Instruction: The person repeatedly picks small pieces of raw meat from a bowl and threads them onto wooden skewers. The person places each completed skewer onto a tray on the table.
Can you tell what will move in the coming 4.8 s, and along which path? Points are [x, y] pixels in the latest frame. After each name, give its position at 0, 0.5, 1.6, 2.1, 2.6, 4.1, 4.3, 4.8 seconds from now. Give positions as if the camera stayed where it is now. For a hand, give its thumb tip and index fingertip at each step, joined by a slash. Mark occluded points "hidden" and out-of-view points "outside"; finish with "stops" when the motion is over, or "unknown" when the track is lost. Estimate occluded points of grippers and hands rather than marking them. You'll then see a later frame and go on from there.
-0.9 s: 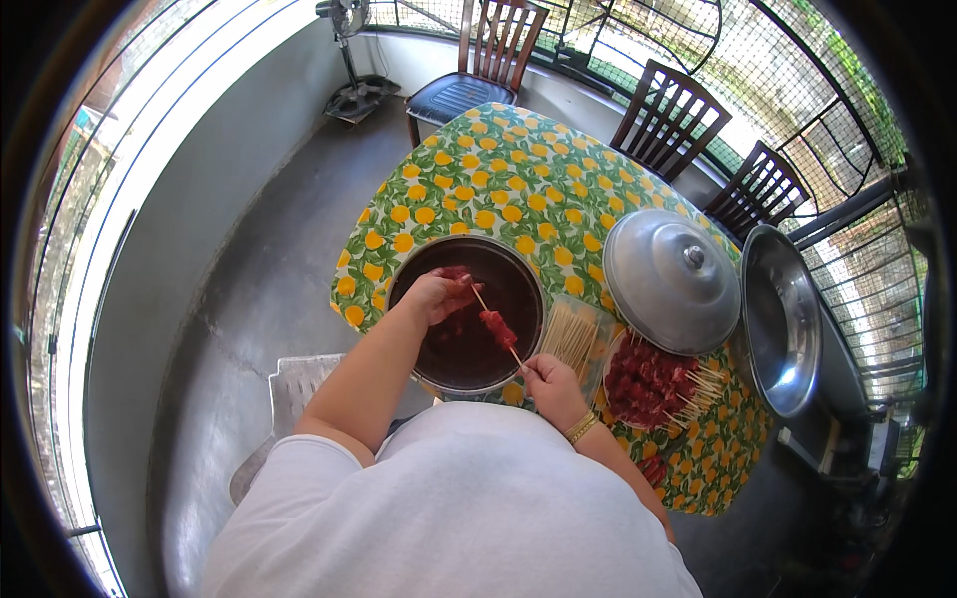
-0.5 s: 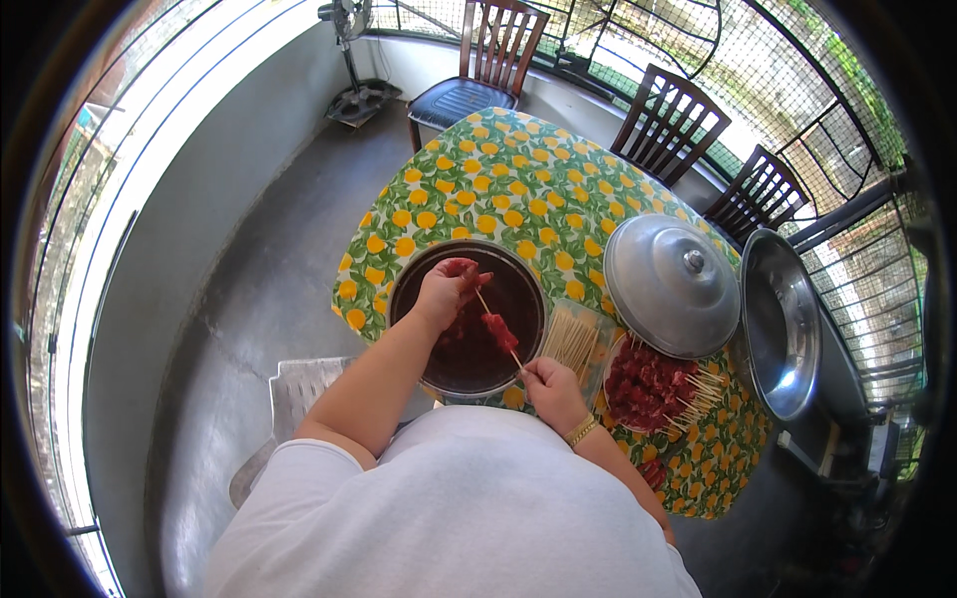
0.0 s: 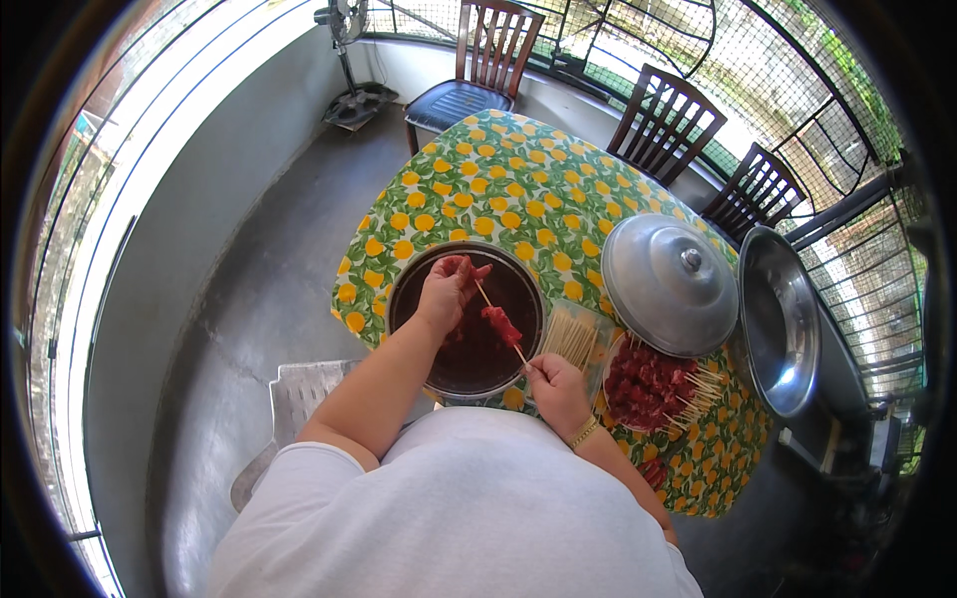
wooden skewer with meat: [502, 324] [503, 327] [505, 319] [516, 308] [501, 321] [509, 314] [513, 309] [504, 319]
piece of raw red meat: [468, 271] [478, 276] [489, 284] [500, 289] [474, 288] [491, 285] [486, 277] [483, 288]
left hand: [465, 259]/[463, 259] [476, 264]/[474, 264] [478, 265]/[484, 269] [475, 273]/[490, 272] [466, 267]/[473, 266] [484, 273]/[493, 277] [469, 264]/[484, 259] [462, 257]/[487, 261]

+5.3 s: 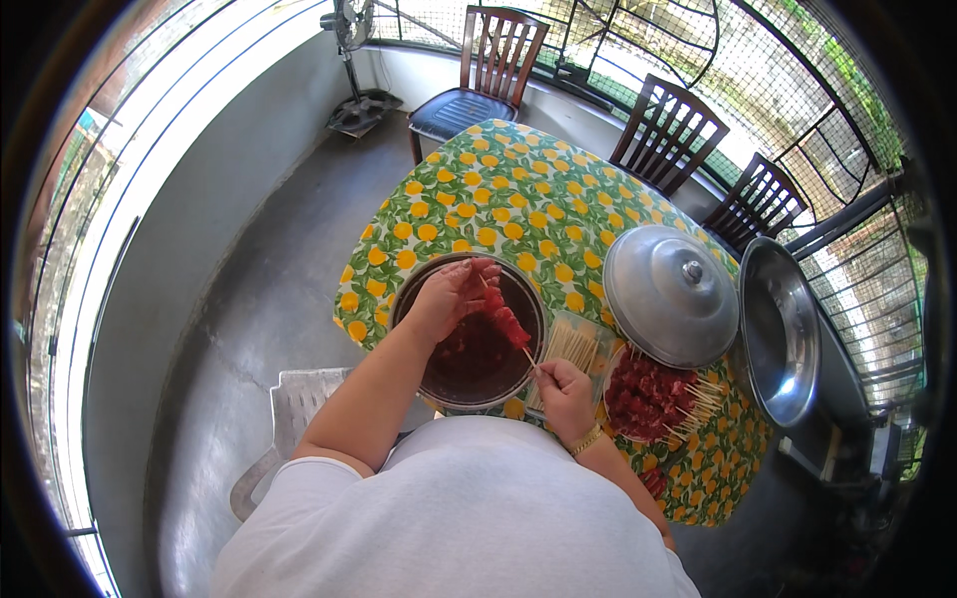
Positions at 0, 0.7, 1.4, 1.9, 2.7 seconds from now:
piece of raw red meat: [487, 283] [490, 284] [497, 293] [499, 295] [513, 305]
left hand: [467, 263]/[488, 262] [474, 267]/[492, 268] [482, 272]/[498, 279] [507, 290]/[514, 289] [499, 349]/[501, 342]

